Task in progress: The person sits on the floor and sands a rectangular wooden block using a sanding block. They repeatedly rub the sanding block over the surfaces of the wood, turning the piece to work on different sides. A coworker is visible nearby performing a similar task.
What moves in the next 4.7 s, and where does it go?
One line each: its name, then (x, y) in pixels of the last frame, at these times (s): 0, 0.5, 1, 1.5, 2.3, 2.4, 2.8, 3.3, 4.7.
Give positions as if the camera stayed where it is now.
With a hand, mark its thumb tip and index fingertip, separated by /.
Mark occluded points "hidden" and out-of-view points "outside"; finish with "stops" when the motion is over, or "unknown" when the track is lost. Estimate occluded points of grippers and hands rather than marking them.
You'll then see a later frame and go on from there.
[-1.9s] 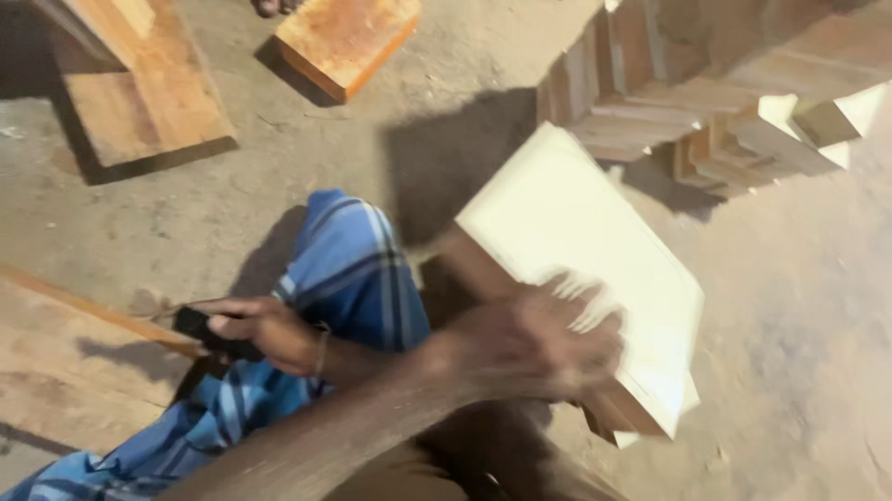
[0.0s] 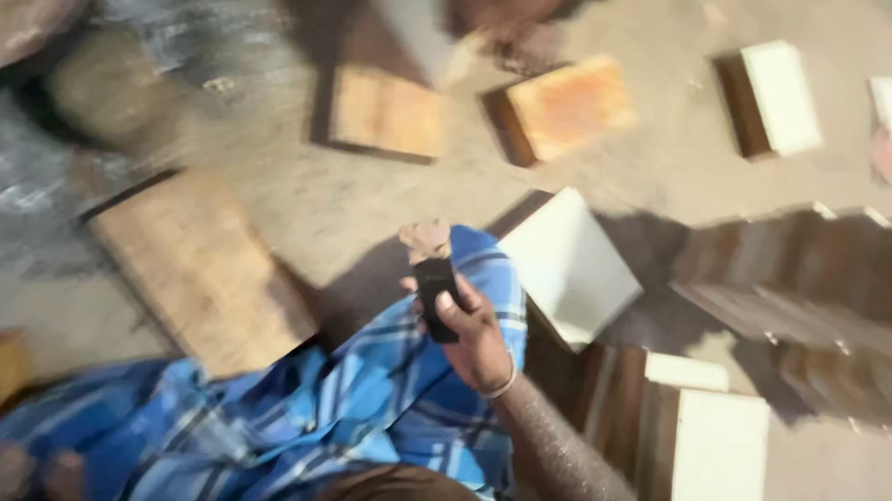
striped wooden box with white laminate face: hidden outside outside outside outside outside (236, 319) (189, 295) (220, 271)
putty scraper with black grip: (433, 281) outside outside outside (677, 239) (623, 231) (433, 204) (20, 4) (189, 326)
left hand: (56, 416)/(36, 421) (424, 386)/(407, 378) (420, 429)/(407, 396) (399, 398)/(396, 369) (554, 400)/(534, 234) (466, 402)/(449, 257) (206, 367)/(185, 318) (168, 298)/(173, 274) (159, 267)/(177, 264)
right hand: (443, 293)/(424, 273) outside outside outside outside (832, 333)/(803, 347) (424, 207)/(408, 207) (82, 43)/(65, 10) (213, 344)/(195, 321)

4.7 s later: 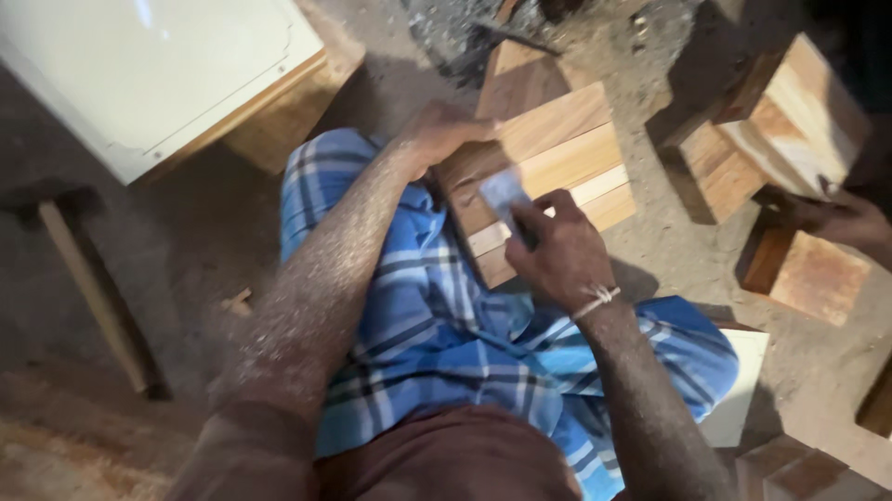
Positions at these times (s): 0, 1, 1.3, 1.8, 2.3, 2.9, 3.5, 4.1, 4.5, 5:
striped wooden box with white laminate face: (537, 178) (518, 196) (542, 183) (534, 187) (534, 178) (520, 188) (535, 184) (547, 182) (544, 182) (535, 179)
putty scraper with black grip: (511, 205) (602, 149) (489, 219) (635, 175) (526, 237) (615, 196) (487, 253) (567, 173) (584, 275) (525, 282)
left hand: (492, 131)/(480, 134) (487, 135)/(480, 136) (497, 135)/(482, 135) (502, 135)/(487, 128) (500, 126)/(491, 125) (493, 132)/(482, 134) (499, 132)/(477, 130) (504, 120)/(474, 113) (510, 125)/(494, 123) (503, 126)/(491, 126)
right hand: (516, 233)/(518, 204) (573, 173)/(587, 174) (510, 249)/(499, 222) (640, 211)/(640, 179) (521, 274)/(525, 246) (613, 230)/(619, 205) (479, 265)/(505, 249) (548, 192)/(568, 199) (550, 292)/(557, 257) (527, 300)/(537, 272)

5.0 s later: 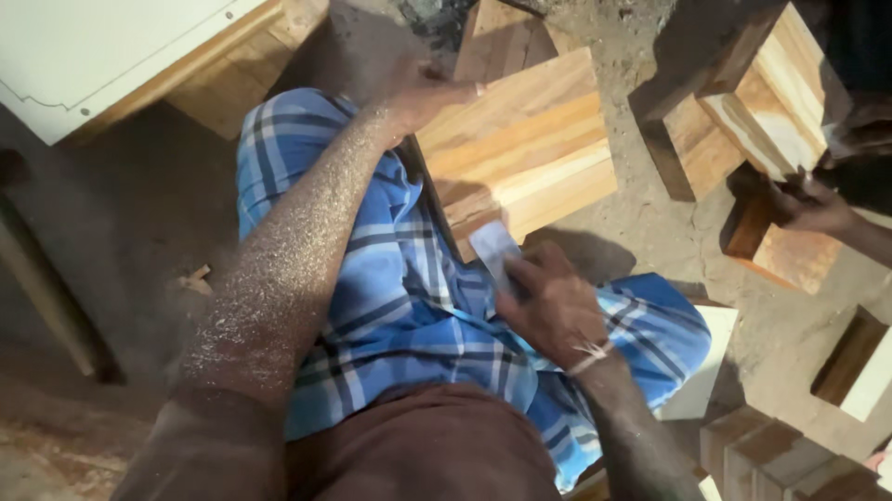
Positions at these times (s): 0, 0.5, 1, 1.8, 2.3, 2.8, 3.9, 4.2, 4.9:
striped wooden box with white laminate face: (513, 150) (504, 159) (499, 159) (509, 157) (571, 141) (558, 135) (555, 138) (582, 115) (547, 120)
putty scraper with black grip: (500, 257) (588, 197) (618, 180) (650, 155) outside outside (569, 292) (622, 293) (614, 77)
left hand: (480, 92)/(468, 93) (471, 98)/(435, 92) (470, 96)/(433, 77) (471, 102)/(442, 100) (586, 202)/(567, 95) (590, 172)/(556, 98) (589, 141)/(539, 60) (576, 142)/(634, 22) (571, 69)/(536, 14)
right hand: (502, 276)/(513, 247) (580, 236)/(592, 213) (593, 206)/(613, 194) (666, 181)/(664, 160) outside outside (569, 352)/(574, 322) (608, 336)/(630, 304) (591, 132)/(616, 90)

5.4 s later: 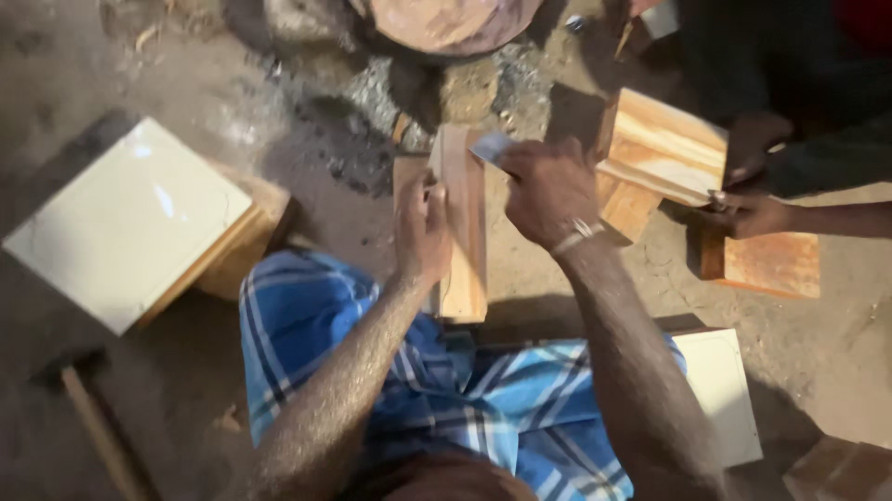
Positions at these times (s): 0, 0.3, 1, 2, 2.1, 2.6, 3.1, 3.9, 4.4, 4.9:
striped wooden box with white laminate face: (457, 223) (463, 217) (453, 205) (451, 200) (452, 201) (455, 217) (459, 236) (459, 234) (459, 232) (456, 227)
putty scraper with black grip: (495, 150) (503, 328) (522, 278) (498, 295) (500, 335) (584, 318) (494, 161) (510, 253) (486, 173) (538, 354)
left hand: (438, 190)/(428, 173) (440, 187)/(430, 171) (433, 178)/(423, 162) (433, 177)/(423, 163) (440, 174)/(415, 151) (460, 243)/(480, 233) (417, 321)/(441, 285) (416, 326)/(442, 287) (423, 317)/(428, 289) (375, 321)/(369, 330)
right hand: (518, 188)/(503, 170) (518, 362)/(506, 341) (513, 310)/(520, 283) (527, 356)/(512, 329) (527, 374)/(512, 348) (587, 355)/(588, 314) (500, 207)/(500, 175) (523, 302)/(521, 274) (514, 215)/(497, 189) (542, 396)/(541, 369)

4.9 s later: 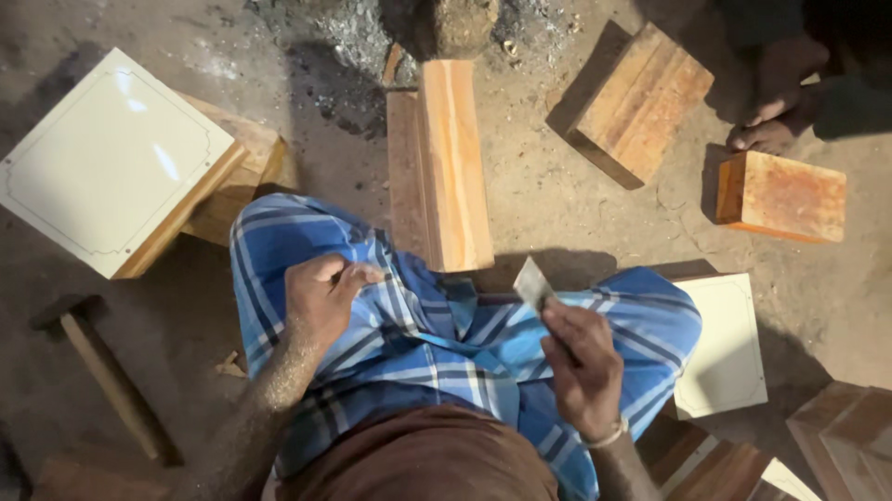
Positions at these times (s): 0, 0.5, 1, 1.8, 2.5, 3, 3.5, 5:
striped wooden box with white laminate face: (453, 164) (453, 164) (459, 146) (441, 146) (435, 135) (436, 129) (374, 140) (446, 150)
putty scraper with black grip: (539, 295) (547, 175) (523, 96) outside (457, 73) (461, 89) (532, 240) (531, 168)
left hand: (369, 265)/(365, 274) (409, 174)/(408, 160) (432, 172)/(422, 125) (434, 149)/(393, 104) (422, 136)/(397, 107) (426, 138)/(403, 96) (369, 116)/(313, 74) (435, 214)/(491, 173)
right hand: (543, 337)/(542, 310) (534, 189)/(528, 173) (504, 131)/(494, 106) outside (488, 125)/(481, 81) (513, 130)/(478, 105) (545, 289)/(542, 255) (540, 190)/(535, 152)

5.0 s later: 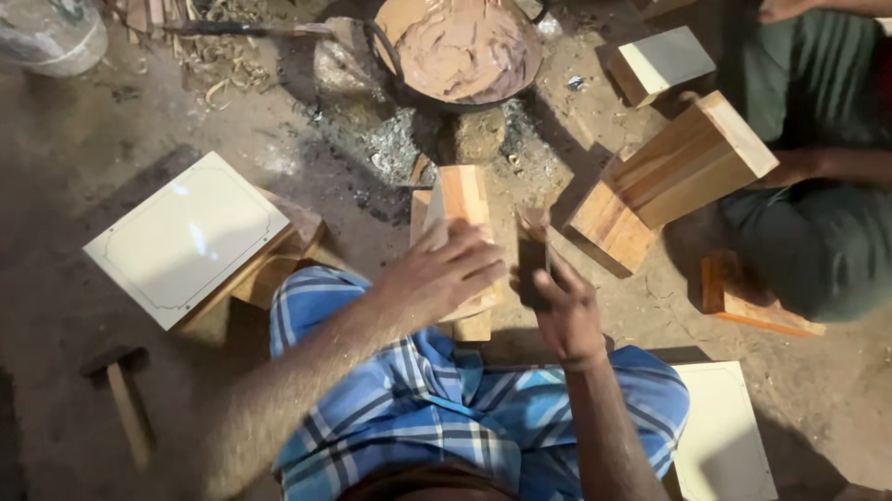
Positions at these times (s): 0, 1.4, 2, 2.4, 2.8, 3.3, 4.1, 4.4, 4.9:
striped wooden box with white laminate face: (463, 239) (464, 238) (467, 239) (465, 240) (465, 241) (458, 219) (462, 250) stops
putty scraper with black grip: (532, 257) (543, 267) (500, 262) (545, 278) (490, 159) (502, 151) (519, 140) (476, 195) (484, 214)
left hand: (450, 292)/(499, 259) (499, 320)/(446, 264) (493, 318)/(445, 275) (495, 310)/(470, 272) (495, 315)/(446, 273) (486, 289)/(428, 231) (466, 225)/(433, 200) (437, 218)/(428, 202) (440, 220)/(426, 199)
right hand: (540, 276)/(536, 245) (542, 309)/(548, 275) (531, 298)/(511, 266) (547, 313)/(546, 281) (512, 195)/(499, 176) (570, 177)/(563, 156) (540, 129)/(522, 129) (495, 230)/(493, 204) (511, 259)/(493, 228)

